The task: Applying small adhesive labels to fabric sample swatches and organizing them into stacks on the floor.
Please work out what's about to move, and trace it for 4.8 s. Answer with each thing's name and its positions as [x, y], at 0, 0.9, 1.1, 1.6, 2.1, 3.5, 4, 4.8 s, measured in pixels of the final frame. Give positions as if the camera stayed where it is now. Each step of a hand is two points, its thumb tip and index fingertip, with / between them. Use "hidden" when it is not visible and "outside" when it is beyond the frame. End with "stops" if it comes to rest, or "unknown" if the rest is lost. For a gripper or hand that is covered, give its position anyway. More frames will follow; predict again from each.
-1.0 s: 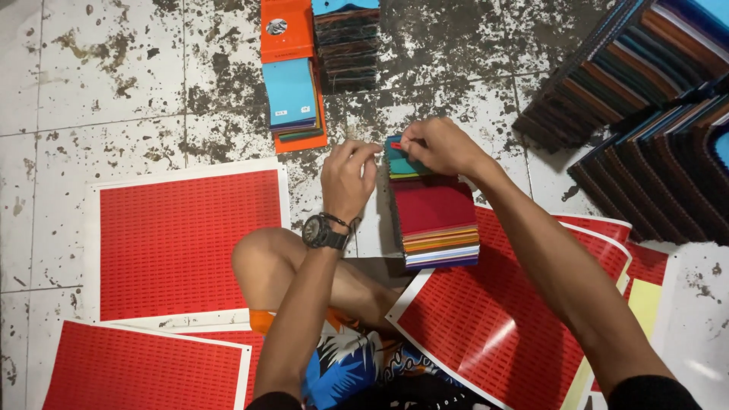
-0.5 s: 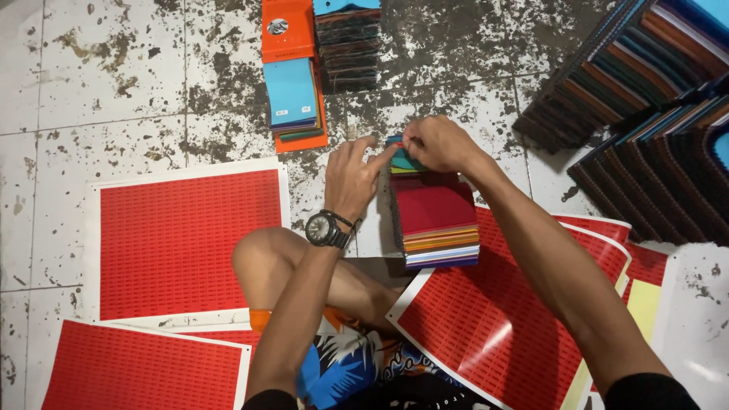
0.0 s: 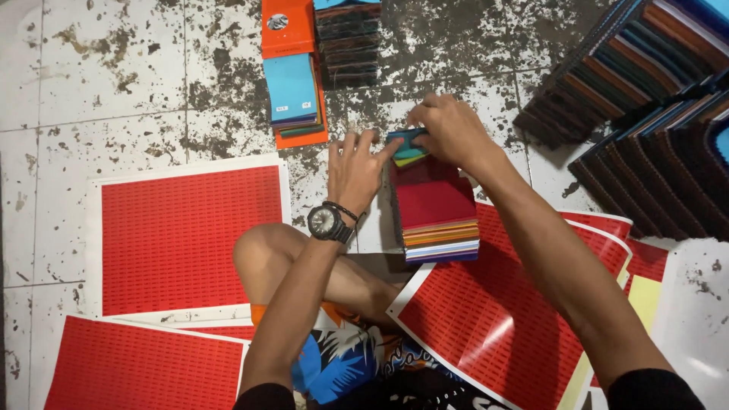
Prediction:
small red adhesive label: hidden [398, 158] [400, 154] [399, 146] hidden hidden [401, 142] hidden
left hand: [378, 153]/[397, 143] [406, 111]/[400, 99] [394, 112]/[384, 105] [370, 154]/[376, 148] [380, 157]/[394, 147] [391, 178]/[399, 154] [394, 167]/[397, 153] [389, 149]/[403, 145]
right hand: [421, 141]/[416, 125] [408, 160]/[402, 157] [408, 157]/[405, 158] [410, 147]/[409, 148] [411, 153]/[410, 151] [422, 139]/[429, 142] [419, 133]/[417, 136] [443, 174]/[435, 172]

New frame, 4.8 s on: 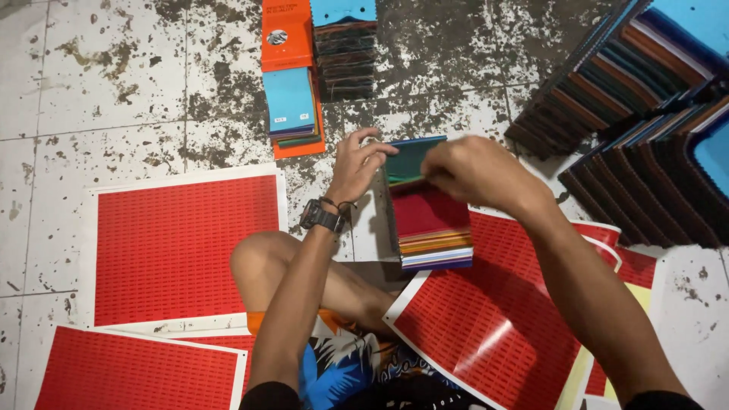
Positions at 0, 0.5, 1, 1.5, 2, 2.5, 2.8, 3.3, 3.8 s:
multicolored fabric swatch book: [426, 203] [424, 203] [432, 201] [429, 201] [434, 203] [434, 201] [434, 201] [441, 200] [461, 197]
left hand: [382, 156]/[396, 152] [399, 174]/[388, 146] [415, 199]/[386, 184] [413, 220]/[384, 183] [412, 217]/[383, 180] [416, 217]/[387, 173] [416, 217]/[387, 173] [411, 206]/[372, 160] [501, 280]/[508, 270]
right hand: [434, 179]/[426, 178] [431, 242]/[431, 226] [466, 169]/[460, 162] [450, 203]/[462, 169] [452, 201]/[464, 164] [450, 204]/[464, 163] [451, 200]/[464, 165] [471, 190]/[473, 165] [640, 252]/[644, 239]

